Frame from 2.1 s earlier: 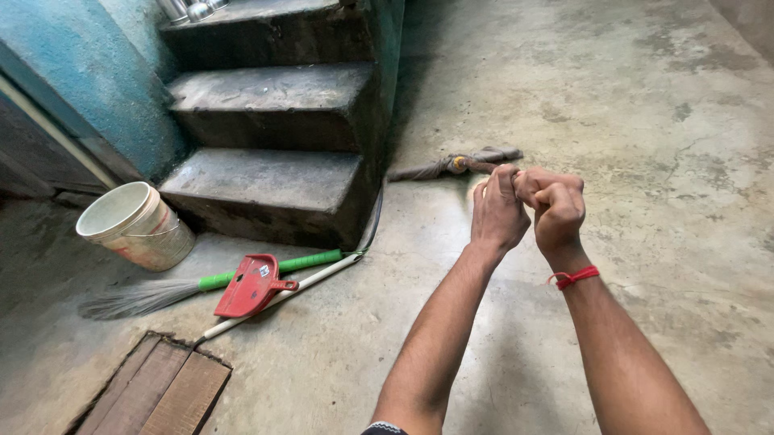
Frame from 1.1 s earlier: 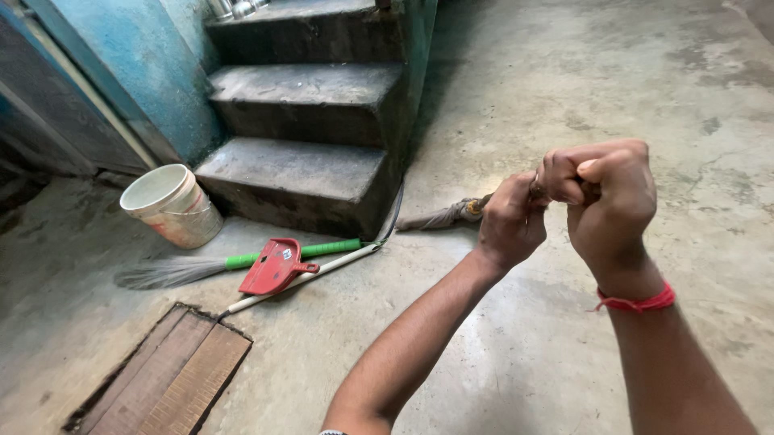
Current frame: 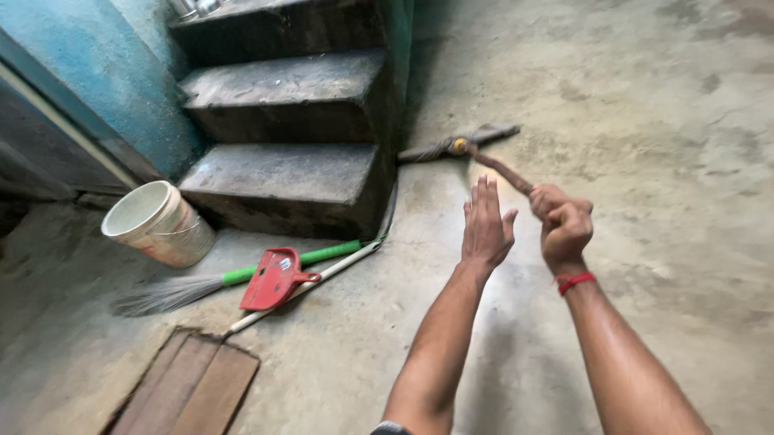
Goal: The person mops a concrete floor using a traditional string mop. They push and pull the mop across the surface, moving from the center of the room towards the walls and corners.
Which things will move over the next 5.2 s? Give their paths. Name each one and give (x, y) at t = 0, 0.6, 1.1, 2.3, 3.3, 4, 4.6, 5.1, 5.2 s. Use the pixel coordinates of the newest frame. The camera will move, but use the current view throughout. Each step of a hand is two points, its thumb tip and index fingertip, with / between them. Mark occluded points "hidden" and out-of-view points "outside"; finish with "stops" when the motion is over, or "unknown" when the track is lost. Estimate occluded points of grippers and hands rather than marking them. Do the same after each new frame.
wooden-handled mop with grey cloth head: (479, 157) (513, 248) (502, 252) (465, 288) (472, 237) (464, 294) (508, 224) (463, 325) (468, 338)
left hand: (514, 215)/(493, 181) (589, 220)/(584, 198) (567, 203)/(557, 194) (533, 250)/(532, 232) (509, 277)/(482, 229) (538, 252)/(529, 234) (462, 282)/(456, 261) (536, 259)/(528, 234) (531, 257)/(525, 240)
right hand: (557, 211)/(553, 224) (647, 203)/(655, 237) (639, 194)/(629, 238) (596, 283)/(578, 314) (503, 281)/(504, 291) (506, 239)/(537, 285) (505, 259)/(511, 269) (525, 245)/(562, 310) (531, 251)/(577, 321)

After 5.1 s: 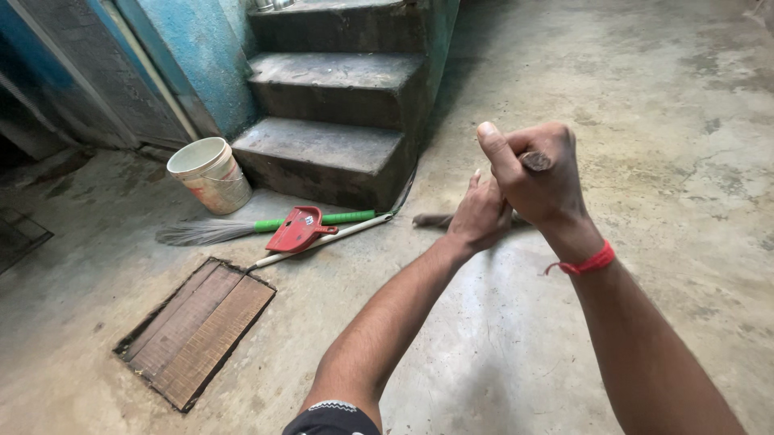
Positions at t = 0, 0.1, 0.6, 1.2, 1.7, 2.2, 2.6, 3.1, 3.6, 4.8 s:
wooden-handled mop with grey cloth head: (450, 220) (452, 226) (470, 199) (485, 157) (447, 192) (453, 173) (475, 150) (465, 163) (463, 190) (539, 178)
left hand: (514, 195)/(511, 177) (511, 194)/(508, 182) (522, 195)/(518, 183) (442, 237)/(445, 233) (502, 182)/(500, 168) (499, 182)/(491, 165) (467, 235)/(475, 209) (499, 201)/(492, 165) (526, 178)/(524, 170) (543, 208)/(537, 167)
right hand: (487, 131)/(508, 182) (487, 124)/(512, 178) (483, 160)/(510, 190) (482, 182)/(480, 182) (466, 134)/(476, 165) (456, 145)/(466, 169) (472, 187)/(469, 192) (490, 153)/(491, 174) (504, 112)/(501, 148) (569, 157)/(567, 181)

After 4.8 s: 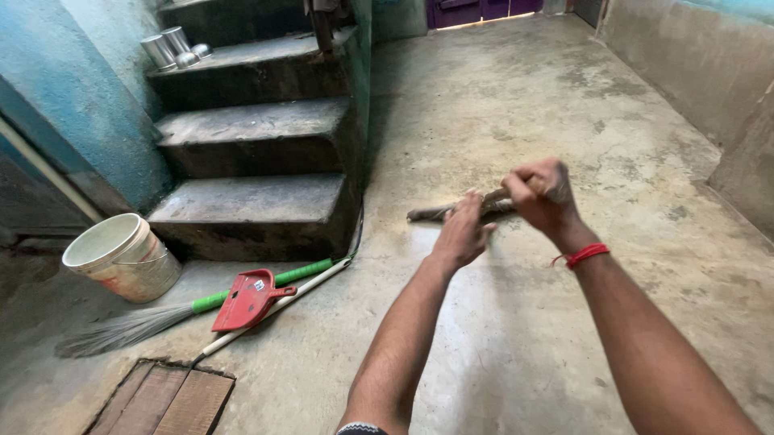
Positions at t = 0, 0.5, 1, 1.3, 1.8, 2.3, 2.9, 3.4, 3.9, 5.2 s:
wooden-handled mop with grey cloth head: (490, 201) (543, 194) (534, 197) (515, 179) (523, 195) (575, 201) (528, 179) (532, 200) (585, 216) (596, 202)
left hand: (494, 227)/(479, 188) (532, 206)/(545, 192) (522, 197)/(525, 179) (515, 231)/(502, 215) (513, 230)/(502, 199) (564, 205)/(571, 190) (536, 282)/(535, 249) (526, 241)/(515, 207) (567, 224)/(577, 206) (588, 227)/(575, 184)
right hand: (513, 176)/(517, 199) (555, 131)/(563, 174) (543, 134)/(544, 170) (540, 152)/(533, 179) (548, 168)/(553, 185) (594, 145)/(591, 179) (543, 187)/(547, 198) (545, 184)/(539, 199) (685, 177)/(633, 203) (672, 180)/(667, 211)

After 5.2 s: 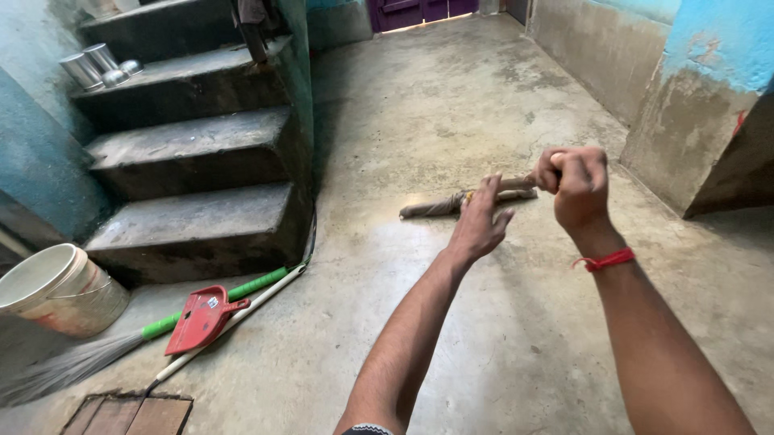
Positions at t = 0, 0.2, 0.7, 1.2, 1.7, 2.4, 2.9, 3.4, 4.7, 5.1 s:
wooden-handled mop with grey cloth head: (503, 186) (547, 188) (505, 182) (518, 163) (530, 191) (567, 182) (577, 155) (586, 171) (591, 150) (620, 159)
left hand: (512, 210)/(498, 172) (545, 199)/(545, 171) (545, 183)/(546, 162) (506, 244)/(501, 223) (565, 209)/(555, 177) (613, 183)/(613, 170) (575, 201)/(565, 177) (592, 211)/(588, 174) (563, 278)/(577, 273) (591, 220)/(597, 195)
right hand: (560, 161)/(559, 189) (598, 141)/(596, 183) (580, 155)/(579, 176) (590, 170)/(576, 188) (645, 171)/(633, 195) (737, 126)/(723, 170) (653, 180)/(646, 187) (689, 168)/(667, 183) (678, 186)/(662, 190) (756, 168)/(730, 178)

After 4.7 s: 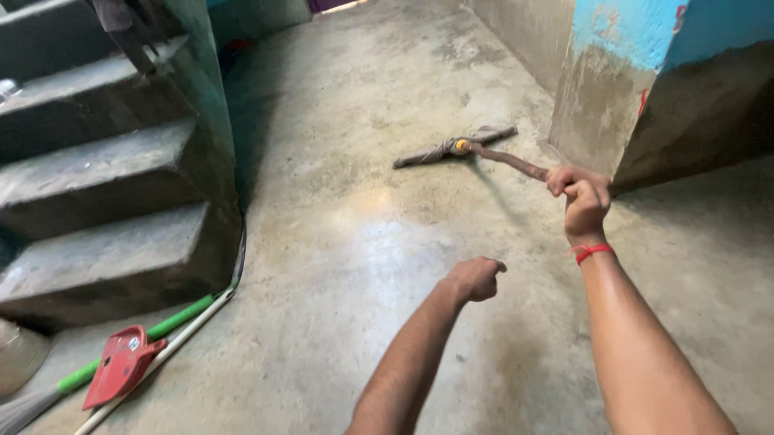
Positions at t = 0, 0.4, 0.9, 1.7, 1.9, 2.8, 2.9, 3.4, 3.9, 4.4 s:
wooden-handled mop with grey cloth head: (486, 153) (501, 169) (535, 194) (505, 132) (526, 149) (635, 219) (613, 181) (549, 154) (594, 196) (714, 267)
left hand: (485, 283)/(501, 275) (499, 227)/(504, 197) (643, 208)/(640, 183) (534, 204)/(538, 157) (520, 231)/(519, 191) (726, 195)/(711, 189) (689, 184)/(687, 168) (537, 281)/(539, 261) (592, 261)/(583, 219) outside
right hand: (573, 189)/(560, 193) (632, 176)/(609, 187) outside (593, 86)/(582, 120) (603, 125)/(597, 150) outside outside (641, 211)/(637, 225) (692, 229)/(692, 252) outside

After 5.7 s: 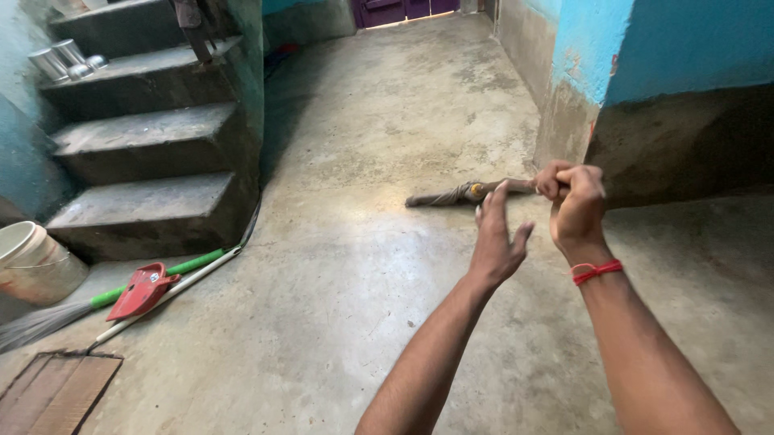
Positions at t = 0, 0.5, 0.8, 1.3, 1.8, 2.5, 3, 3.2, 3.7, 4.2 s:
wooden-handled mop with grey cloth head: (487, 188) (474, 211) (468, 186) (447, 180) (419, 193) (385, 197) (379, 180) (381, 185) (300, 233) (313, 200)
left hand: (529, 225)/(502, 185) (540, 199)/(544, 177) (528, 202)/(526, 180) (413, 287)/(413, 284) (425, 219)/(419, 173) (433, 196)/(437, 173) (371, 257)/(374, 233) (344, 259)/(347, 241) (365, 196)/(369, 181) (364, 200)/(363, 178)
right hand: (567, 177)/(560, 196) (579, 149)/(571, 195) (551, 182)/(551, 202) (492, 209)/(492, 220) (463, 158)/(464, 180) (421, 149)/(433, 180) (412, 187)/(415, 199) (409, 197)/(415, 206) (346, 150)/(352, 181) (329, 174)/(345, 192)

